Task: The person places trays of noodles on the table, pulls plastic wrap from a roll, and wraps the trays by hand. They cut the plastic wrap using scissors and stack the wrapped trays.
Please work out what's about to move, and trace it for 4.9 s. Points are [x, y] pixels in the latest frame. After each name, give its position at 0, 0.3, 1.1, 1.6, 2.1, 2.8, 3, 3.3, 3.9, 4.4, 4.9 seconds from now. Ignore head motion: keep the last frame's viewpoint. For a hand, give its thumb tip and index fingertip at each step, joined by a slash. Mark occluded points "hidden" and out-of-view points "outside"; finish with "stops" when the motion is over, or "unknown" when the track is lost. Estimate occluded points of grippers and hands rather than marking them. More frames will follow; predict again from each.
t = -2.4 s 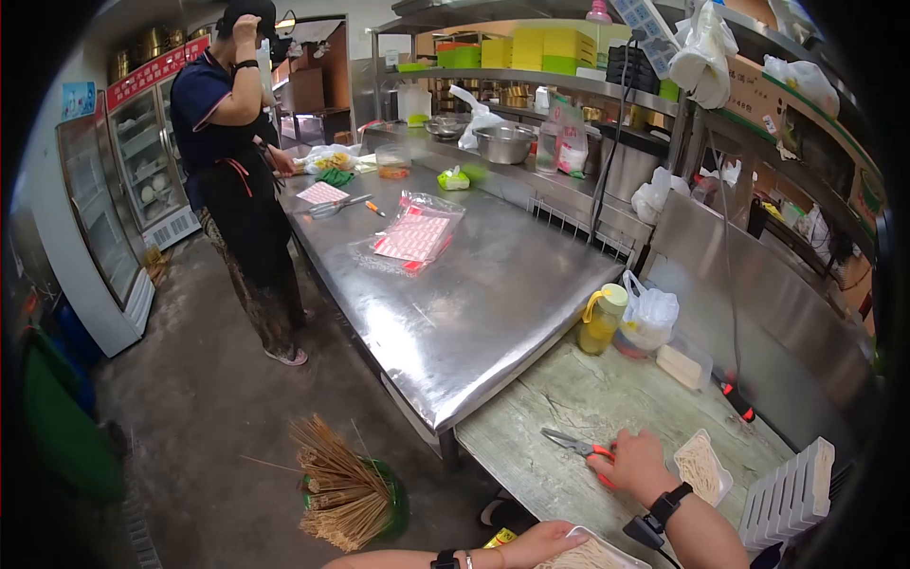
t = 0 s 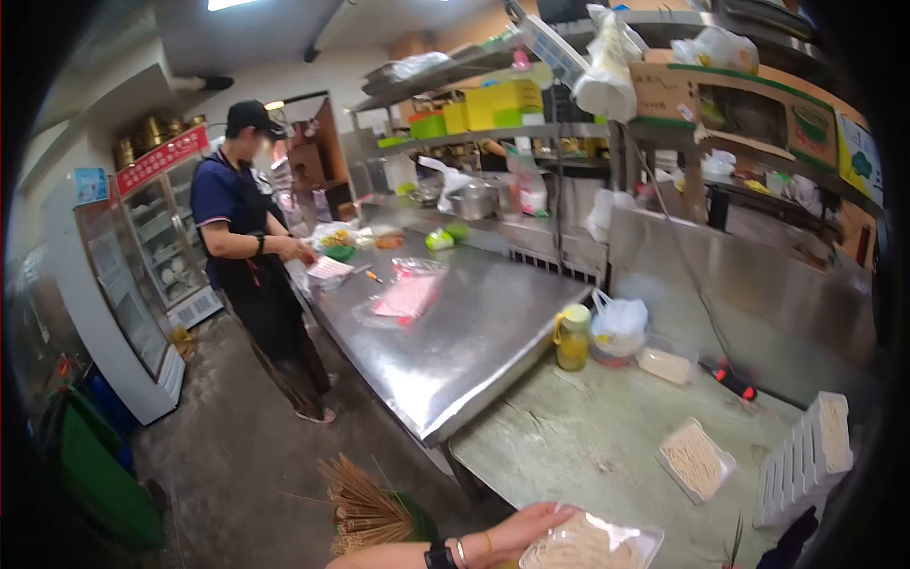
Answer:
orange-handled scissors: hidden outside outside [565, 568] [521, 547] [648, 500] [618, 497] stops
white tray of noodles: hidden [621, 523] [641, 517] [644, 503] [651, 478] [603, 455] [591, 460] [558, 546] [551, 556] [566, 539] [588, 520]

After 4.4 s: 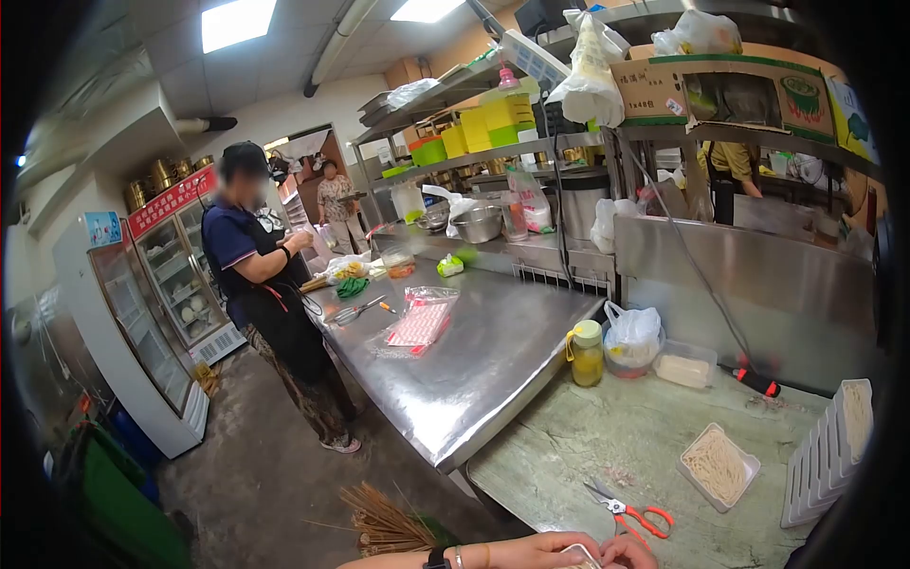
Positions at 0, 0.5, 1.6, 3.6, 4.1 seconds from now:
white tray of noodles: [576, 560] [600, 540] [587, 559] [655, 539] outside
left hand: [587, 558]/[598, 559] [567, 518]/[578, 510] [587, 560]/[605, 544] outside outside
right hand: [609, 567]/[610, 565] [659, 557]/[656, 547] outside [707, 548]/[693, 566] [710, 548]/[696, 563]

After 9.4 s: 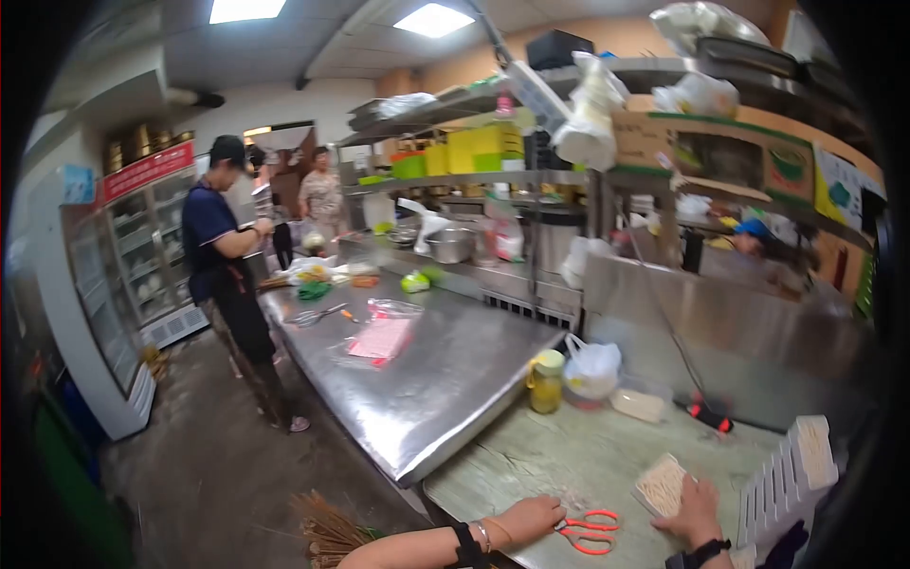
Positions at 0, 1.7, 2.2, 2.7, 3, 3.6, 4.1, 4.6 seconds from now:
orange-handled scissors: [569, 528] [600, 486] stops
white tray of noodles: [665, 486] [588, 556] stops

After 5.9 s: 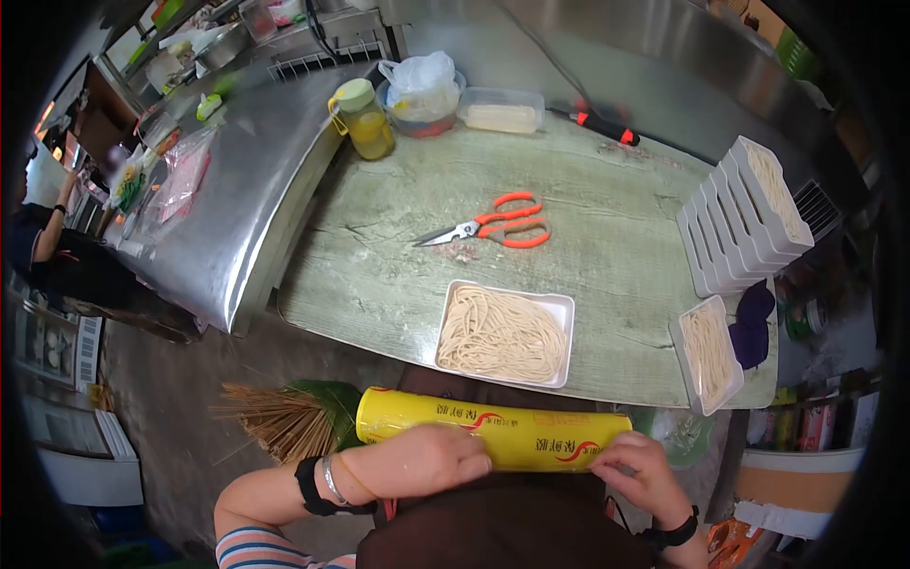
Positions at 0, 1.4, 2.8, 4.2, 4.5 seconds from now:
white tray of noodles: [505, 334] [505, 334] [505, 334] [505, 334] [506, 355]
yellow roll of plastic wrap: [493, 434] hidden [487, 451] [505, 403] [505, 403]

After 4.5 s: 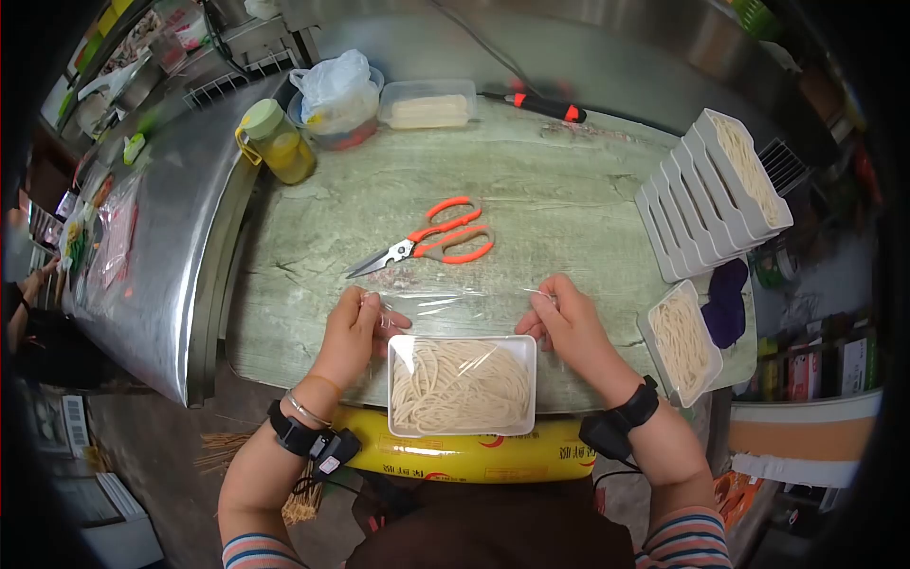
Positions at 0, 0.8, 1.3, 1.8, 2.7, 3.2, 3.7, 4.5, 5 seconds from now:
white tray of noodles: [462, 384] [458, 417] [450, 426] [463, 428] [459, 459] [454, 489] [451, 524] [448, 514] [459, 525]
left hand: [374, 292]/[380, 307] [388, 361]/[393, 357] [368, 397]/[381, 405] [376, 405]/[407, 409] [396, 443]/[402, 417] [455, 502]/[476, 479] [434, 508]/[456, 483] [427, 494]/[447, 468] [450, 504]/[465, 466]
right hand: [535, 298]/[539, 303] [533, 370]/[522, 370] [528, 385]/[512, 383] [527, 374]/[514, 400] [549, 476]/[526, 481] [536, 466]/[525, 466] [572, 408]/[567, 394] [568, 443]/[561, 448] [477, 452]/[458, 465]

